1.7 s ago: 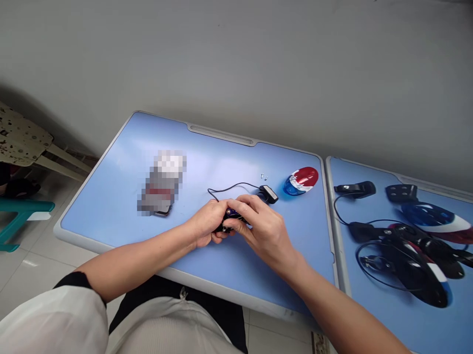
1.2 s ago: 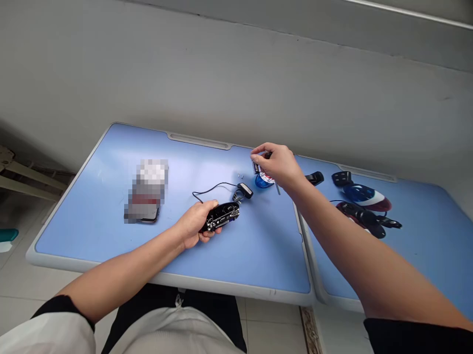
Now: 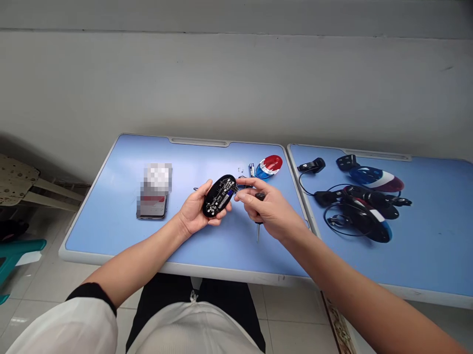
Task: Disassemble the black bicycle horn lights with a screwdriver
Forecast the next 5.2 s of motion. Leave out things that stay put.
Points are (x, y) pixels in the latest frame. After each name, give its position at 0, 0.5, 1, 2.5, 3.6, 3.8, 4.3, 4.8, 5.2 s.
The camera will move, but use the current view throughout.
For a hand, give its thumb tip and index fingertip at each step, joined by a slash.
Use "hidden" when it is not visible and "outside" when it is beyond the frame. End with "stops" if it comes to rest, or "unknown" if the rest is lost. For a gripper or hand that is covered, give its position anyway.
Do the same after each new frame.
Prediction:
opened black horn light base: (220, 196) (222, 197) (222, 197) (215, 194) (192, 150) (188, 151) stops
black-handled screwdriver: (259, 211) (246, 226) (238, 217) hidden hidden hidden hidden hidden hidden
blue and silver battery: (225, 199) (227, 200) (230, 199) (255, 169) hidden hidden hidden (253, 170) (253, 170)
black horn light with clamp: (367, 219) (367, 219) (367, 219) (367, 219) (367, 219) (367, 219) (367, 219) (367, 219) (383, 218)
black wired horn switch: (243, 183) (243, 183) (243, 183) (243, 183) (211, 152) stops
left hand: (213, 180)/(229, 196) (219, 183)/(227, 189) (220, 185)/(223, 187) (209, 180)/(223, 193) (197, 143)/(191, 149) (194, 145)/(186, 148) unknown
right hand: (236, 194)/(236, 184) (231, 194)/(233, 188) (237, 199)/(235, 187) (252, 179)/(248, 176) (215, 151)/(214, 147) (212, 152)/(212, 148) (241, 178)/(236, 174) (402, 216)/(399, 215) (382, 225)/(386, 220)

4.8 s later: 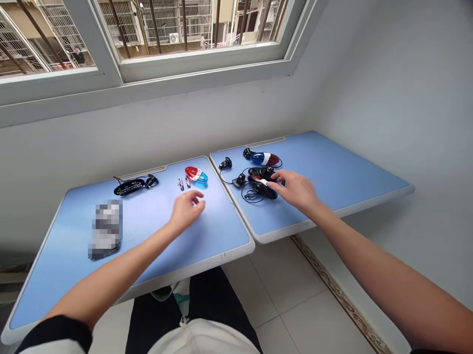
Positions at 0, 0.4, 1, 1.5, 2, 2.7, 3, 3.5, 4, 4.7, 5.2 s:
black-handled screwdriver: hidden hidden (300, 250) (232, 275) (232, 282) (202, 229) (204, 216) (184, 214) (182, 208) (177, 198) (178, 198)
black horn light with clamp: (263, 188) (266, 187) (266, 214) (207, 243) (206, 249) (175, 226) (174, 222) (181, 228) (175, 219) stops
black wired horn switch: (239, 181) (239, 181) (239, 181) (242, 195) (213, 208) (166, 206) (166, 206) (160, 210) (152, 200) stops
left hand: (201, 200)/(204, 197) (226, 169)/(231, 158) (244, 232)/(239, 215) (198, 240)/(195, 213) (179, 216)/(180, 201) (172, 246)/(165, 218) (171, 234)/(172, 217) (177, 241)/(179, 220) (172, 230)/(172, 211) (174, 227)/(172, 212) (174, 226)/(173, 212)
right hand: (266, 183)/(269, 182) (266, 192)/(269, 187) (272, 212)/(273, 216) (203, 235)/(209, 241) (203, 244)/(210, 246) (176, 221)/(176, 221) (176, 207)/(183, 211) (157, 212)/(160, 207) unknown

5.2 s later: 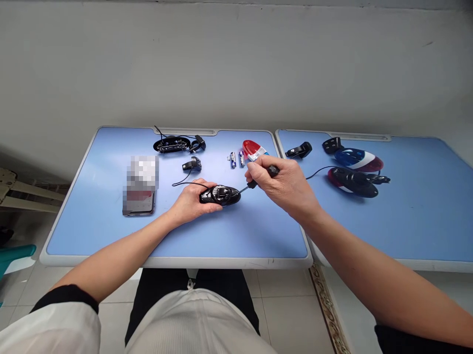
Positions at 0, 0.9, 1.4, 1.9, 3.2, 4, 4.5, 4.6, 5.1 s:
right hand: (247, 164)/(254, 183) (245, 184)/(252, 181) (243, 181)/(259, 181) (244, 179)/(256, 178) (249, 183)/(258, 179) (248, 183)/(256, 176) (245, 182)/(254, 176) stops

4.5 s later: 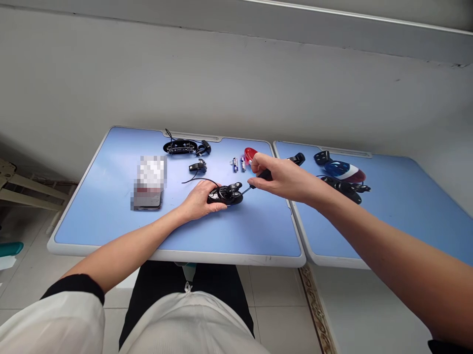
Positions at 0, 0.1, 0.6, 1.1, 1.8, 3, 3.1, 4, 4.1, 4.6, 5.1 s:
right hand: (250, 181)/(259, 177) (248, 179)/(261, 178) (248, 182)/(260, 178) (251, 182)/(256, 179) (249, 186)/(260, 181) (256, 188)/(259, 188) (253, 184)/(261, 187) (252, 180)/(263, 182) stops

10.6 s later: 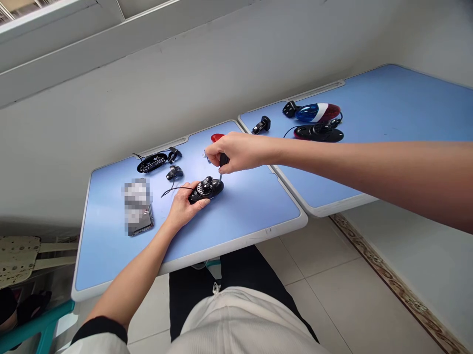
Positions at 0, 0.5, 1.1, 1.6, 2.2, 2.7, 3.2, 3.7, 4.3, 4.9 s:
black-handled screwdriver: (222, 164) (223, 165) (222, 166) (223, 166) (222, 161) (191, 186) (187, 186) (180, 189) (176, 188) (176, 185)
left hand: (210, 199)/(205, 184) (209, 199)/(204, 185) (209, 199)/(205, 185) (209, 200)/(204, 186) (210, 201)/(204, 186) (209, 205)/(204, 197) (208, 206)/(204, 198) (208, 205)/(203, 198) (208, 205)/(201, 199) (207, 205)/(199, 202)
right hand: (224, 172)/(216, 169) (219, 172)/(219, 167) (217, 169)/(218, 168) (223, 172)/(218, 169) (219, 171)/(218, 167) (190, 192)/(194, 191) (186, 191)/(189, 191) (175, 196)/(178, 195) (176, 196)/(172, 194) (170, 192)/(177, 189)

